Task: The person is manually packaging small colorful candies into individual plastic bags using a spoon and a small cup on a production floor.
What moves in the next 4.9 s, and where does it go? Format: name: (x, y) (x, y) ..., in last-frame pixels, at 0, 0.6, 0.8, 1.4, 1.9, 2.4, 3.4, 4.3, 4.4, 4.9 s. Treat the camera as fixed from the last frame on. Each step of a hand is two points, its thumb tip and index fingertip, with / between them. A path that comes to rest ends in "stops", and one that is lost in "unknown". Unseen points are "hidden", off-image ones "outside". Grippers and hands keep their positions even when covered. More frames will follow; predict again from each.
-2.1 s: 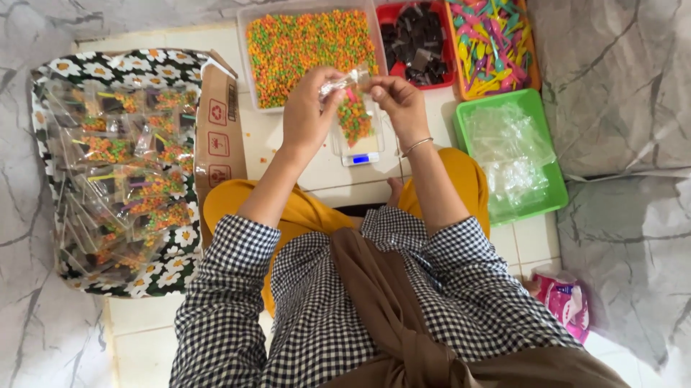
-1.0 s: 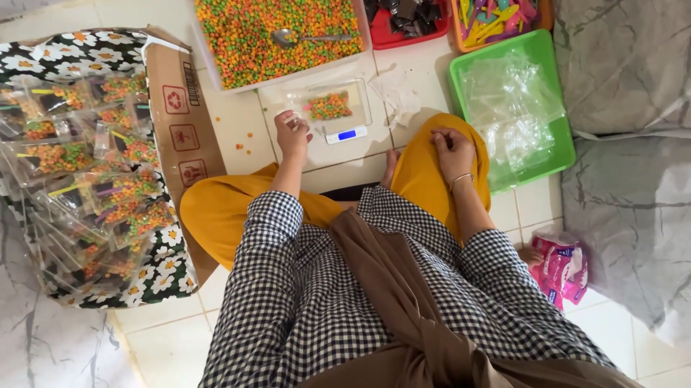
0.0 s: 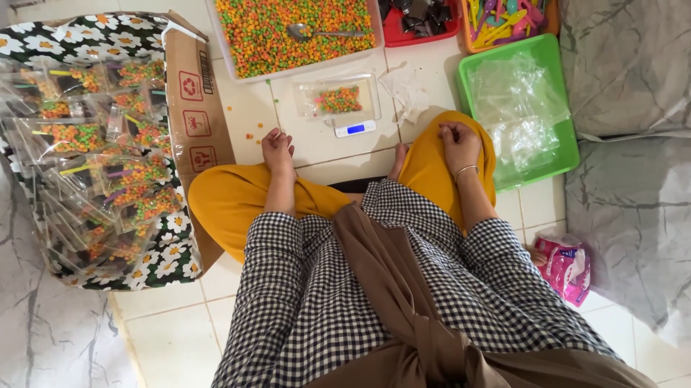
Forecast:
clear candy bag with pink spoon: (335, 100) (335, 100) (335, 100) (337, 103) (363, 90) (378, 74) (371, 47) (382, 67) (378, 73) (368, 84)
small dark chocolate sachet: hidden hidden hidden hidden hidden hidden (381, 16) (397, 42) (397, 43) (391, 54)
left hand: (284, 136)/(274, 130) (303, 118)/(292, 111) (308, 114)/(296, 107) (315, 114)/(310, 111) (361, 115)/(360, 97) (388, 96)/(373, 28) (388, 62)/(364, 3) (388, 78)/(397, 40) (388, 81)/(396, 44) (388, 87)/(386, 69)
right hand: (444, 130)/(440, 127) (444, 131)/(440, 129) (443, 131)/(439, 128) (441, 133)/(437, 130) (396, 99)/(381, 87) (403, 94)/(387, 63) (365, 45)/(363, 23) (425, 44)/(405, 49) (425, 45)/(406, 50) (402, 76)/(392, 68)

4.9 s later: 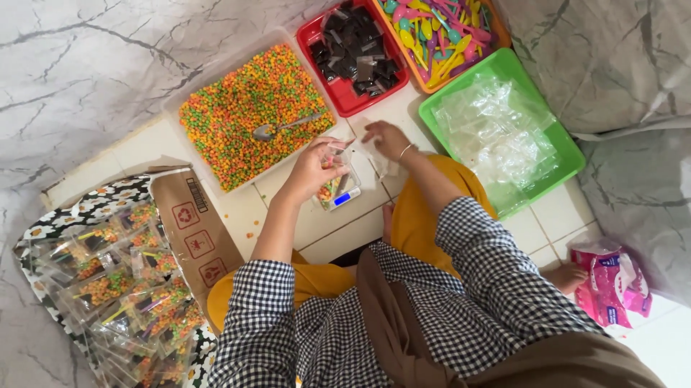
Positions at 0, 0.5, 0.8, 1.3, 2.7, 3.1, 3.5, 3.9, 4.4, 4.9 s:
clear candy bag with pink spoon: (330, 180) (328, 182) (337, 187) (336, 213) (332, 240) (335, 234) (331, 231) (333, 233) (354, 225) (339, 219)
small dark chocolate sachet: (343, 147) (348, 150) hidden hidden (358, 215) (355, 205) (351, 194) (351, 194) (357, 189) (346, 200)
crumpled white tissue: (381, 160) (380, 117) (366, 160) (365, 180) (378, 187) (364, 200) (371, 195) (392, 147) hidden hidden
left hand: (350, 176)/(344, 160) (345, 179)/(343, 155) (359, 191)/(356, 166) (362, 208)/(358, 180) (360, 234)/(359, 205) (360, 229)/(355, 199) (351, 221)/(343, 191) (355, 224)/(346, 192) (377, 223)/(363, 190) (368, 220)/(333, 200)
right hand: (374, 143)/(363, 139) (381, 120)/(379, 110) (363, 168)/(351, 142) (373, 179)/(347, 157) (387, 186)/(366, 153) (359, 205)/(342, 175) (367, 202)/(367, 190) (394, 167)/(400, 135) (365, 187)/(362, 183) (357, 200)/(360, 187)

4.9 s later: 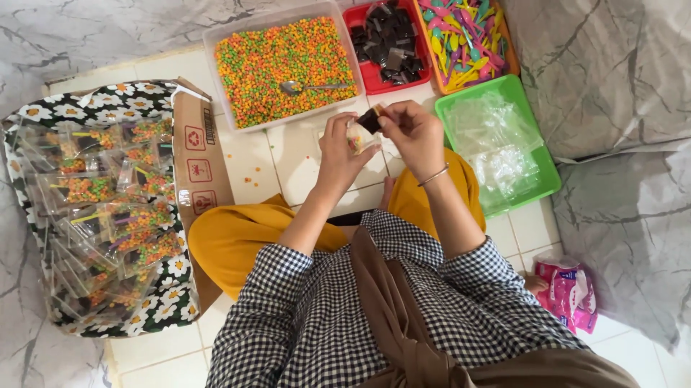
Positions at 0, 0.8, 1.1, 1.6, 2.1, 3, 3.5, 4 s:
clear candy bag with pink spoon: (356, 140) (349, 146) (347, 149) (343, 145) (360, 171) (355, 170) (368, 178) (366, 176)
small dark chocolate sachet: (370, 121) (352, 139) (347, 142) (341, 142) (345, 147) (352, 156) (362, 163) (358, 158)
left hand: (381, 149)/(358, 121) (371, 155)/(351, 126) (367, 155)/(345, 128) (359, 153)/(340, 131) (361, 169)/(348, 152) (353, 155)/(345, 145) (353, 153)/(343, 144) (346, 145)/(345, 141)
right hand: (380, 123)/(386, 113) (363, 140)/(364, 134) (360, 139)/(361, 136) (355, 148)/(343, 142) (358, 151)/(363, 153) (365, 148)/(369, 141) (374, 144)/(376, 130) (366, 141)/(364, 132)

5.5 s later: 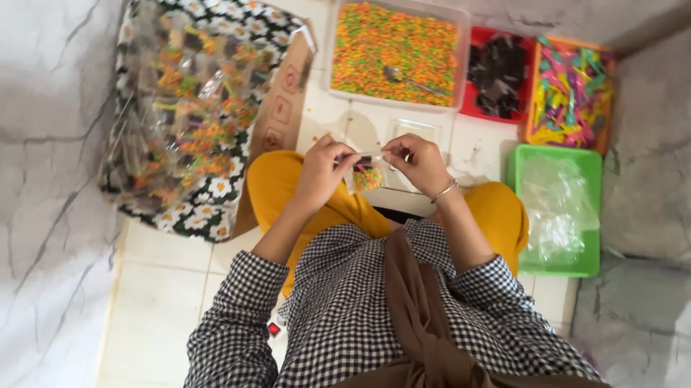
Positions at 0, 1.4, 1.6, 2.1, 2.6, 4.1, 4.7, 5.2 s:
clear candy bag with pink spoon: (367, 174) (199, 81) hidden hidden hidden hidden hidden hidden
left hand: (357, 158)/(353, 157) (229, 100)/(217, 103) (209, 86)/(209, 88) (184, 94)/(163, 78) (239, 122)/(229, 96) (225, 89)/(230, 74) (256, 61)/(253, 56) (326, 149)/(317, 150)
right hand: (388, 159)/(387, 152) (347, 220)/(346, 223) (348, 220)/(347, 222) (347, 220)/(345, 223) (347, 217)/(348, 218) (352, 219)/(350, 222) (340, 206)/(342, 215) (441, 187)/(443, 185)

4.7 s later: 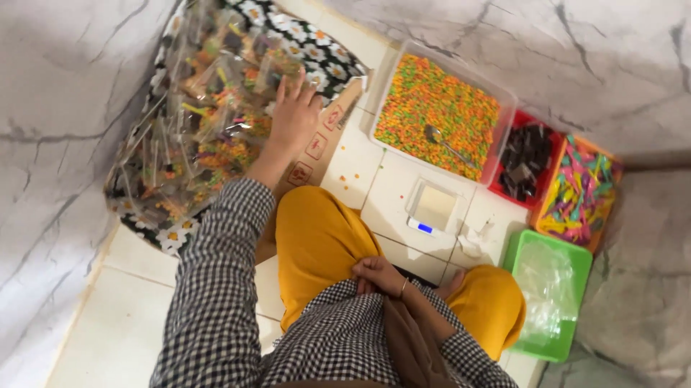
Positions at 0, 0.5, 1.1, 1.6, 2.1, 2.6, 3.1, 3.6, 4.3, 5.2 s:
empty clear plastic bag: hidden hidden hidden hidden (551, 284) (510, 245) (493, 226) (492, 227) (504, 237) (559, 225)
left hand: (319, 108)/(316, 101) (352, 202)/(342, 199) (378, 204)/(362, 205) (384, 208)/(369, 206) (392, 208)/(381, 205) (519, 263)/(511, 201) (496, 252)/(499, 193) (486, 253)/(514, 206) (498, 275)/(522, 215) (547, 243)/(572, 213)
right hand: (356, 270)/(354, 278) (450, 271)/(452, 268) (524, 313)/(527, 311) (538, 274)/(530, 268) (556, 289)/(556, 277) (492, 281)/(494, 262) (505, 265)/(504, 257) (496, 234)/(496, 228) (521, 251)/(526, 248) (549, 235)/(549, 230)

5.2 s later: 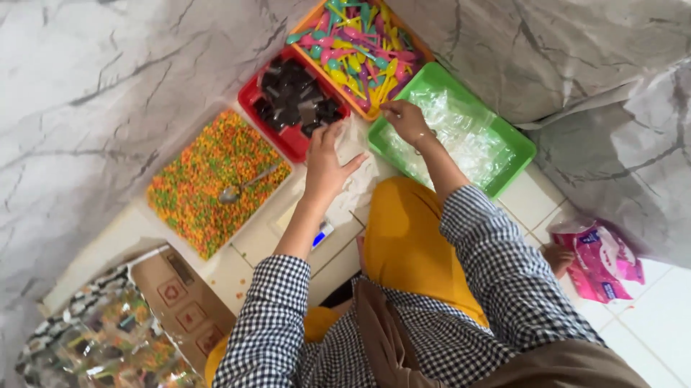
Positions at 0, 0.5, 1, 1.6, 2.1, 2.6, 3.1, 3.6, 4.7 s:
empty clear plastic bag: (351, 142) (350, 134) (332, 132) (316, 175) (301, 247) (268, 292) (216, 299) (190, 271) (156, 274)
small purple plastic spoon: hidden hidden (362, 83) (338, 155) (295, 242) (261, 295) (214, 309) (190, 280) (157, 280)
metal spoon: (245, 186) (245, 186) (245, 186) (245, 186) (245, 186) (245, 186) (246, 188) (263, 170) (248, 204)
left hand: (368, 161)/(343, 124) (369, 151)/(345, 118) (359, 150)/(332, 115) (343, 184)/(305, 152) (331, 247)/(284, 226) (303, 288)/(242, 279) (239, 294)/(186, 295) (217, 268)/(166, 263) (183, 265)/(128, 268)
right hand: (385, 114)/(380, 108) (355, 117)/(359, 103) (368, 94)/(363, 92) (355, 151)/(354, 141) (305, 231)/(304, 223) (272, 290)/(261, 278) (261, 193)/(264, 188) (285, 168)/(275, 162) (244, 204)/(237, 207)

